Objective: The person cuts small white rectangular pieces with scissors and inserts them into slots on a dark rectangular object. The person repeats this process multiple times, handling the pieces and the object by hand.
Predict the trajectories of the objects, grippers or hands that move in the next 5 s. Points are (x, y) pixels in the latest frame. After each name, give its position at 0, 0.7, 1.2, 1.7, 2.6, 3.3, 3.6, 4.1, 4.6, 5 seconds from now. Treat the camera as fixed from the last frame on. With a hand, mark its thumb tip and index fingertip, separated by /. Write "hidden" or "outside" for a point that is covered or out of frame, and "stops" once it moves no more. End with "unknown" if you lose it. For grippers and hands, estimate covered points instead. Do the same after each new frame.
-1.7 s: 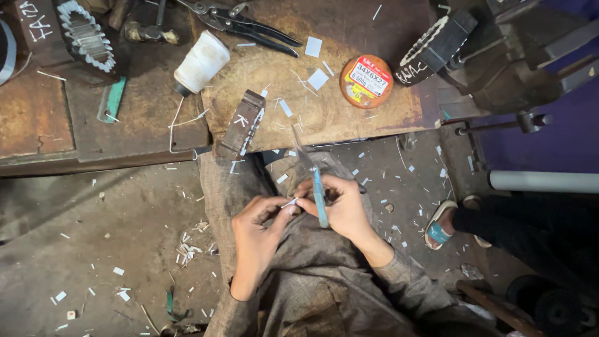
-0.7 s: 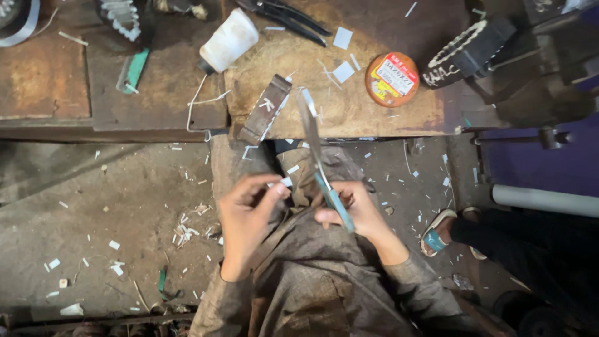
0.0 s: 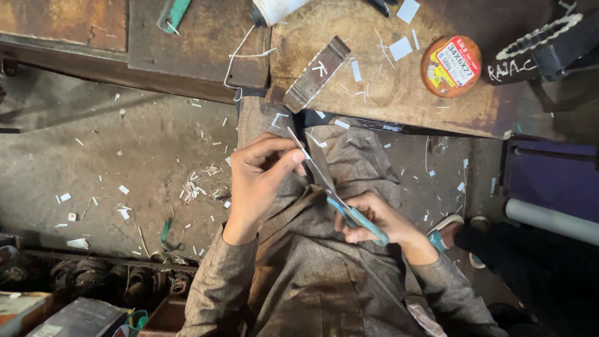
blue-handled scissors: (333, 194) (334, 194) (327, 182) (326, 184) (332, 195) (323, 192) (314, 214) (319, 216) stops
small white paper piece: (305, 154) (306, 156) (270, 135) (299, 145) (306, 156) (259, 137) (303, 163) (336, 169) (352, 170) (367, 176)
left hand: (300, 156)/(300, 152) (302, 159)/(301, 154) (270, 147)/(250, 131) (294, 149)/(293, 140) (301, 157)/(301, 151) (261, 145)/(252, 119) (294, 161)/(290, 154) (333, 170)/(330, 162) (349, 173)/(346, 167) (363, 178)/(361, 171)
right hand: (348, 242)/(341, 228) (344, 228)/(350, 225) (337, 224)/(338, 217) (338, 228)/(337, 222) (340, 236)/(339, 226) (339, 232)/(345, 216) (338, 210)/(339, 191) (353, 182)/(354, 171) (355, 172)/(355, 168) (369, 175)/(373, 170)

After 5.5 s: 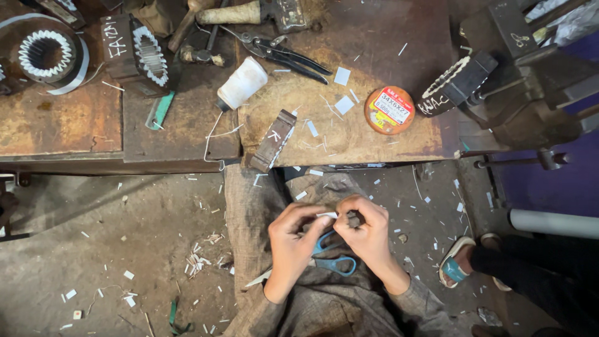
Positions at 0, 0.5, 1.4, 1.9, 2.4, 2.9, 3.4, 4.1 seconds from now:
small white paper piece: (328, 215) (325, 211) (321, 209) (316, 207) (316, 211) (323, 214) (316, 216) (314, 207)
left hand: (325, 218)/(323, 211) (320, 214)/(316, 207) (318, 212)/(314, 205) (304, 218)/(300, 213) (305, 220)/(300, 215) (313, 225)/(308, 218) (311, 220)/(310, 216) (313, 209)/(312, 208)
right hand: (338, 213)/(342, 209) (330, 212)/(332, 205) (328, 213)/(328, 203) (319, 193)/(324, 189) (312, 197)/(319, 193) (329, 210)/(331, 201) (330, 217)/(330, 212) (328, 219)/(323, 203)

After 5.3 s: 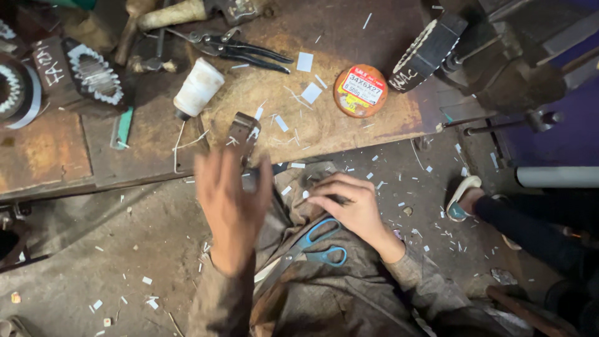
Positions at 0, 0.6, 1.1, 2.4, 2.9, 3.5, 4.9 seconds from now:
small white paper piece: (306, 195) (257, 156) (233, 150) (252, 126) hidden hidden hidden
dark stator core marked K: (241, 139) (230, 137) (213, 144) (242, 117) (248, 111) (250, 108) (244, 107)
left hand: (269, 161)/(255, 151) (235, 123)/(216, 108) (190, 133)/(182, 119) (245, 91)/(224, 92) (256, 90)/(236, 94) (260, 88)/(238, 89) (255, 97)/(232, 89)
right hand: (313, 199)/(315, 192) (264, 162)/(268, 155) (241, 153)/(242, 147) (256, 128)/(262, 123) (259, 134)/(255, 122) (264, 134)/(267, 127) (261, 120)/(273, 113)

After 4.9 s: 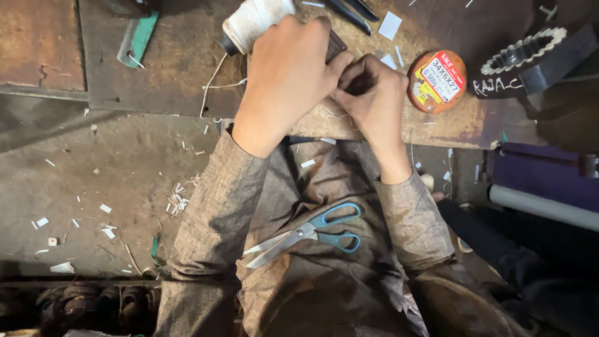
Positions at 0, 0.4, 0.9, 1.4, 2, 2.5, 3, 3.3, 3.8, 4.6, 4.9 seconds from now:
small white paper piece: (388, 62) (388, 62) (388, 62) (388, 62) (389, 67) (390, 68) (386, 66) (389, 71) (358, 181) (336, 174) (335, 177)
dark stator core marked K: (320, 64) (311, 70) (308, 74) (309, 74) (314, 96) (310, 94) stops
left hand: (347, 58)/(320, 38) (341, 72)/(323, 51) (341, 69)/(325, 45) (341, 65)/(325, 43) (358, 71)/(324, 47) (327, 68)/(310, 53) (300, 107)/(292, 90) (339, 200)/(335, 193) (349, 200)/(349, 189) (337, 181)/(334, 173) (340, 180)/(332, 179)
right hand: (329, 85)/(349, 82) (324, 96)/(344, 61) (320, 99)/(331, 57) (325, 94)/(338, 53) (390, 79)/(410, 67) (393, 80)/(412, 67) (394, 79)/(410, 53) (393, 80)/(403, 66) (370, 175)/(378, 169) (347, 178)/(344, 174) (347, 181)/(348, 178)

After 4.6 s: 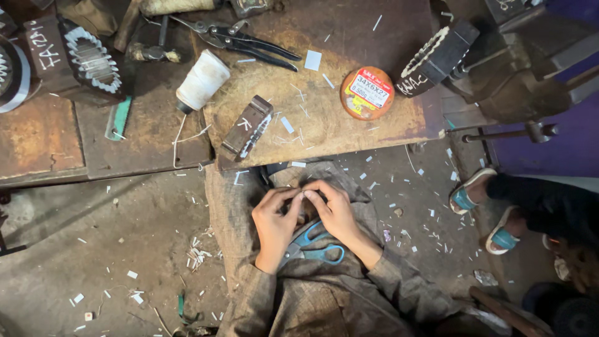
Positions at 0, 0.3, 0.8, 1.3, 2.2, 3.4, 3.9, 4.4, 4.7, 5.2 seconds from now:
blue-handled scissors: (294, 251) (294, 251) (294, 251) (294, 251) (294, 251) (283, 217) (293, 221) (294, 220) (292, 217) (296, 207)
small white paper piece: (302, 191) (301, 194) (304, 193) (295, 189) (300, 189) (205, 203) (215, 203) (223, 200) (240, 200) (259, 210)
left hand: (299, 196)/(295, 189) (302, 195)/(294, 195) (301, 193)/(293, 189) (297, 197)/(292, 191) (299, 197)/(290, 189) (218, 202)/(222, 200) (228, 200)/(231, 200) (239, 201)/(240, 200) (250, 202)/(252, 202) (268, 213)/(267, 214)
right hand: (308, 192)/(306, 189) (309, 194)/(310, 192) (312, 191)/(313, 189) (304, 195)/(303, 193) (309, 194)/(312, 190) (284, 263)/(286, 249) (284, 250)/(293, 245) (287, 247)/(293, 244) (291, 246)/(297, 242) (292, 241)/(295, 230)

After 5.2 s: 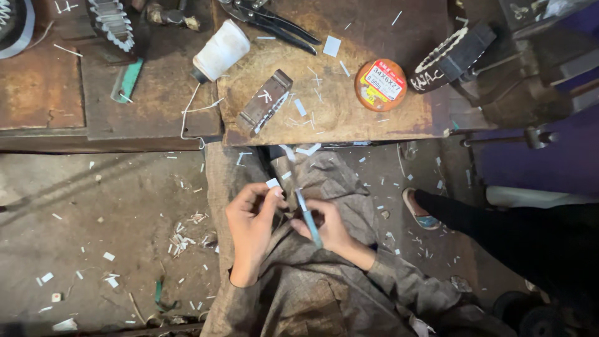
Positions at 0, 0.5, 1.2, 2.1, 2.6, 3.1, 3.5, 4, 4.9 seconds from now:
blue-handled scissors: (299, 192) (335, 171) (302, 187) (296, 215) (296, 216) (293, 213) (294, 212) (297, 213) (286, 231)
small white paper piece: (272, 183) (303, 196) (263, 181) (264, 185) (266, 186) (261, 182) (266, 185) (267, 188) (259, 193)
left hand: (277, 190)/(276, 191) (303, 200)/(301, 195) (267, 184)/(261, 178) (260, 188)/(258, 183) (258, 189)/(256, 180) (253, 186)/(246, 176) (261, 187)/(261, 181) (262, 189)/(261, 186) (255, 198)/(252, 187)
right hand: (295, 222)/(298, 213) (312, 199)/(314, 184) (305, 229)/(305, 222) (311, 254)/(313, 248) (317, 253)/(320, 250) (314, 250)/(313, 247) (311, 252)/(313, 245) (312, 248)/(317, 243) (305, 236)/(302, 212)

